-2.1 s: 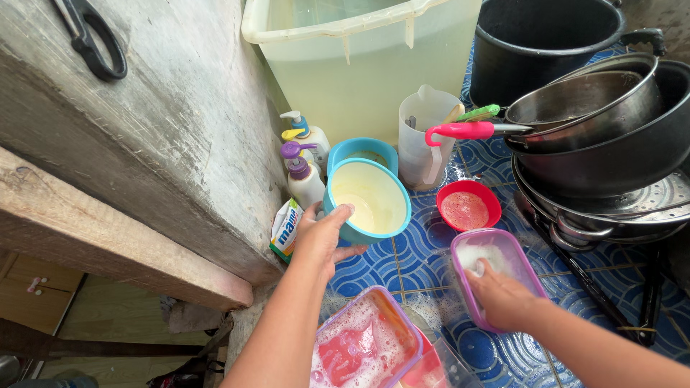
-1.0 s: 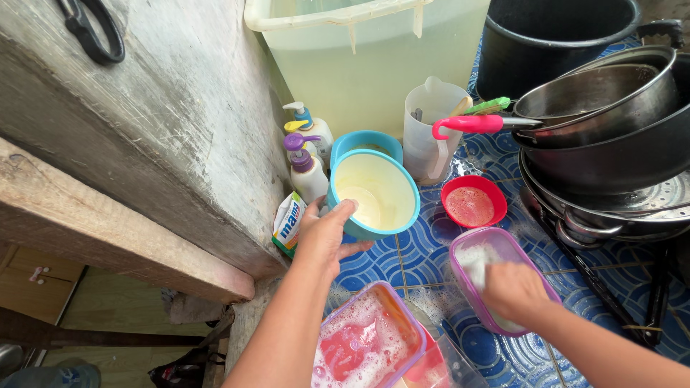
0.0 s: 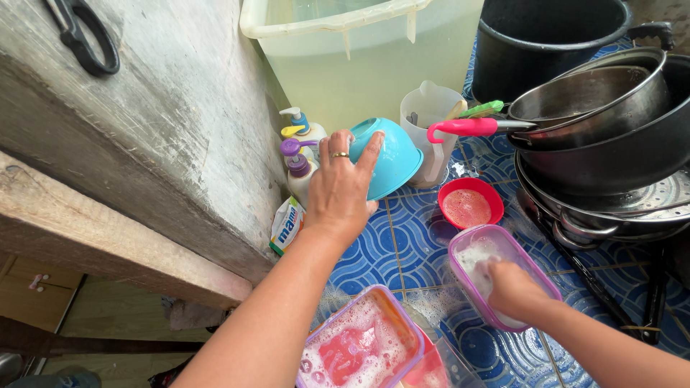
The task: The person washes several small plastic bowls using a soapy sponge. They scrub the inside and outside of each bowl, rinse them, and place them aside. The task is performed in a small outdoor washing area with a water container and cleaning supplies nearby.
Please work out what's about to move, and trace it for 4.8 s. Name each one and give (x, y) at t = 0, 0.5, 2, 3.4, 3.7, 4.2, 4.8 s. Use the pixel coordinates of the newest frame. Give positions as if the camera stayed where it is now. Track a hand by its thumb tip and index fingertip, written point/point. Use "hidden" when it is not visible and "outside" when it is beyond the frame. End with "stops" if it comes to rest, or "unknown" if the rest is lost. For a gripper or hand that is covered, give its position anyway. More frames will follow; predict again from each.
blue plastic bowl with white interior: (385, 157) (368, 195) (468, 190) (519, 190) (541, 191) (538, 207) (462, 193)
soapy green mesh sponge: (484, 269) (484, 237) (417, 177) (450, 171) (463, 154) (459, 185) (452, 225)
left hand: (372, 204)/(380, 131) (371, 197)/(328, 160) (380, 233)/(406, 126) (424, 241)/(409, 119) (428, 247)/(426, 117) (438, 258)/(432, 130) (393, 219)/(383, 110)
right hand: (500, 290)/(484, 274) (483, 232)/(486, 221) (417, 211)/(380, 176) (447, 207)/(432, 156) (477, 190)/(448, 146) (471, 212)/(433, 167) (487, 266)/(430, 237)

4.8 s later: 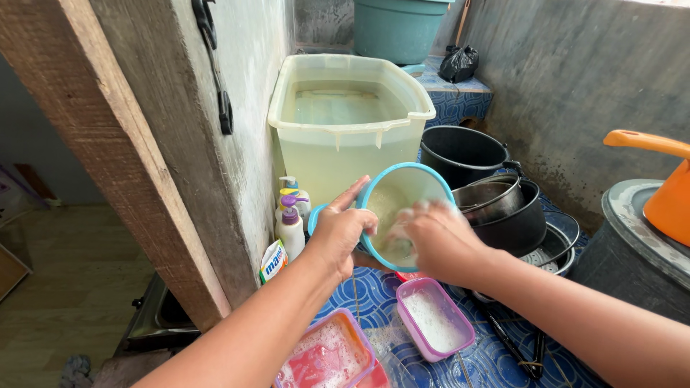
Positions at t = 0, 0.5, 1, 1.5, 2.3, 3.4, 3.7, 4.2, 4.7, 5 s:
blue plastic bowl with white interior: (405, 216) (396, 200) (399, 197) (390, 204) (388, 218) (393, 210) (391, 217) (392, 212) (402, 225) (421, 224)
soapy green mesh sponge: (401, 235) (395, 222) (385, 228) (375, 236) (395, 232) (388, 236) (399, 228) (395, 231) (392, 243) (412, 235)
left hand: (374, 223)/(370, 176) (374, 199)/(351, 164) (378, 198)/(355, 165) (371, 183)/(348, 169) (359, 225)/(346, 196) (377, 209)/(355, 183) (367, 210)/(355, 187) (366, 208)/(353, 187) (373, 213)/(366, 194) (395, 218)/(384, 192)
right hand: (418, 256)/(390, 242) (405, 261)/(390, 217) (400, 264)/(379, 221) (390, 266)/(370, 226) (406, 259)/(389, 248) (392, 269)/(379, 243) (412, 253)/(390, 242) (410, 255)/(374, 233) (399, 263)/(376, 250) (417, 243)/(402, 230)

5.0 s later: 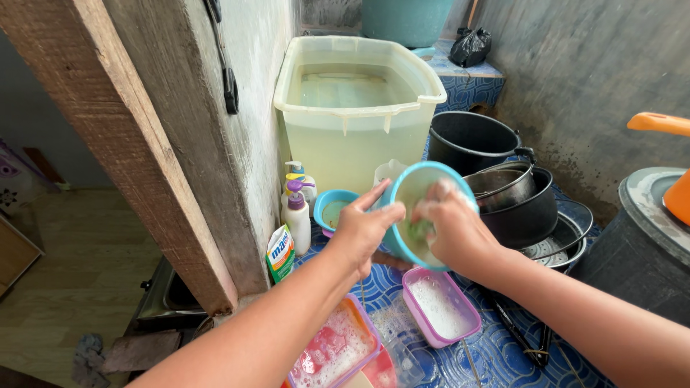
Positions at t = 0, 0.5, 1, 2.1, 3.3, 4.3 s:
blue plastic bowl with white interior: (431, 213) (433, 207) (445, 212) (422, 212) (418, 218) (415, 221)
soapy green mesh sponge: (422, 224) (409, 204) (422, 206) (405, 230) (416, 236) (400, 243)
left hand: (404, 207)/(393, 180) (394, 202)/(389, 180) (408, 209)/(406, 178) (391, 214)/(382, 180) (390, 225)/(378, 188) (380, 229)/(371, 194)
right hand: (426, 233)/(411, 219) (419, 224)/(402, 203) (413, 218)/(410, 194) (403, 252)/(399, 230) (426, 247)/(416, 224) (398, 256)/(390, 232)

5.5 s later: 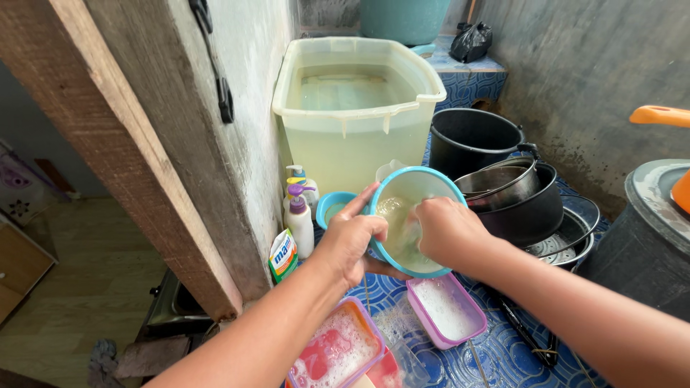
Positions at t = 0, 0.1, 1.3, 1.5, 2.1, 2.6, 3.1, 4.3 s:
blue plastic bowl with white interior: (417, 221) (427, 216) (437, 210) (423, 188) (400, 205) (394, 210) (400, 206) (391, 209)
soapy green mesh sponge: (413, 232) (413, 205) (406, 199) (403, 216) (408, 224) (398, 235) (381, 228) (395, 236)
left hand: (383, 232)/(379, 181) (389, 231)/(386, 177) (393, 224)/(401, 174) (385, 200)/(393, 151) (364, 204)/(383, 163) (353, 210)/(370, 184) (368, 203)/(362, 182) (356, 205)/(366, 174)
right hand: (430, 241)/(412, 226) (426, 218)/(408, 194) (404, 219)/(399, 192) (400, 245)/(389, 224) (417, 252)/(389, 233) (411, 262)/(377, 251) (385, 261)/(376, 245) (411, 257)/(378, 250)

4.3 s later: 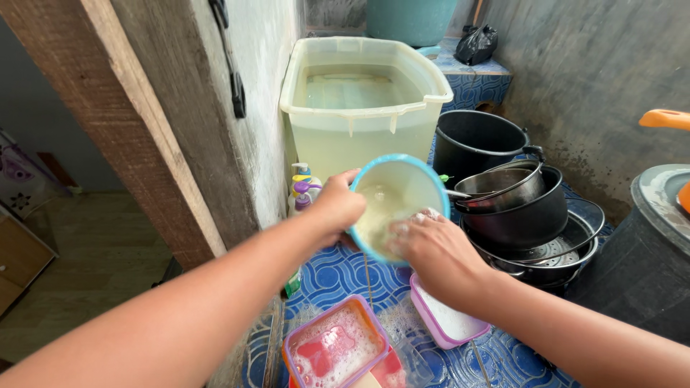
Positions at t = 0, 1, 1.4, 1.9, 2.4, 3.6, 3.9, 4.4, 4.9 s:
blue plastic bowl with white interior: (398, 207) (388, 212) (400, 189) (411, 226) (411, 224) (427, 226) (406, 215) (409, 209) (407, 208)
soapy green mesh sponge: (402, 234) (404, 233) (386, 218) (405, 254) (416, 228) (409, 211) (395, 238) (401, 226) (396, 225)
left hand: (363, 203)/(373, 171) (345, 200)/(373, 164) (366, 175)/(365, 142) (379, 219)/(386, 186) (380, 220)/(385, 182) (391, 226)/(407, 197) (373, 221)/(375, 191) (377, 215)/(371, 187) (374, 215)/(369, 185)
right hand: (418, 255)/(386, 247) (415, 257)/(386, 242) (396, 248)/(375, 233) (407, 270)/(395, 257) (420, 246)/(408, 244) (410, 221)/(406, 206) (399, 255)/(376, 237) (397, 246)/(393, 227) (393, 245)/(378, 224)

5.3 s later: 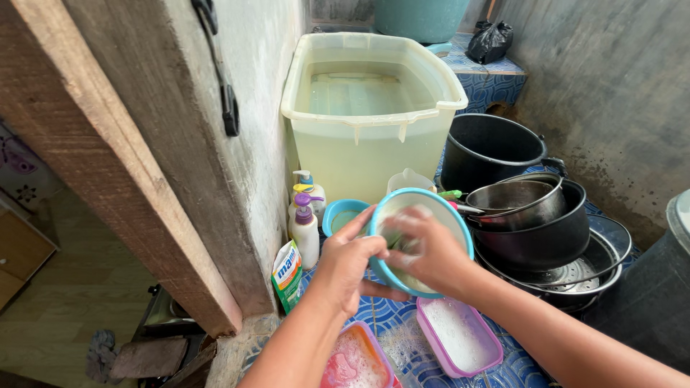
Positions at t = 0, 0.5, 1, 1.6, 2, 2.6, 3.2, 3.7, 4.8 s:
blue plastic bowl with white interior: (420, 241) (423, 243) (424, 247) (415, 266) (410, 246) (399, 268) (410, 250) (402, 276) (414, 265)
soapy green mesh sponge: (401, 236) (402, 234) (399, 233) (430, 217) (441, 193) (408, 199) (420, 195) (404, 200) (427, 198)
left hand: (381, 247)/(380, 207) (383, 252)/(382, 210) (382, 251)/(385, 212) (399, 245)/(393, 233) (399, 227)/(394, 225) (383, 211)/(400, 207) (389, 202)/(405, 211) (375, 205)/(394, 198) (374, 206)/(387, 217)
right hand: (389, 259)/(381, 225) (395, 250)/(386, 223) (388, 252)/(383, 224) (414, 262)/(406, 236) (423, 199)/(406, 184) (400, 219)/(393, 207) (423, 209)/(406, 187) (398, 228)/(384, 203) (425, 206)/(405, 205)

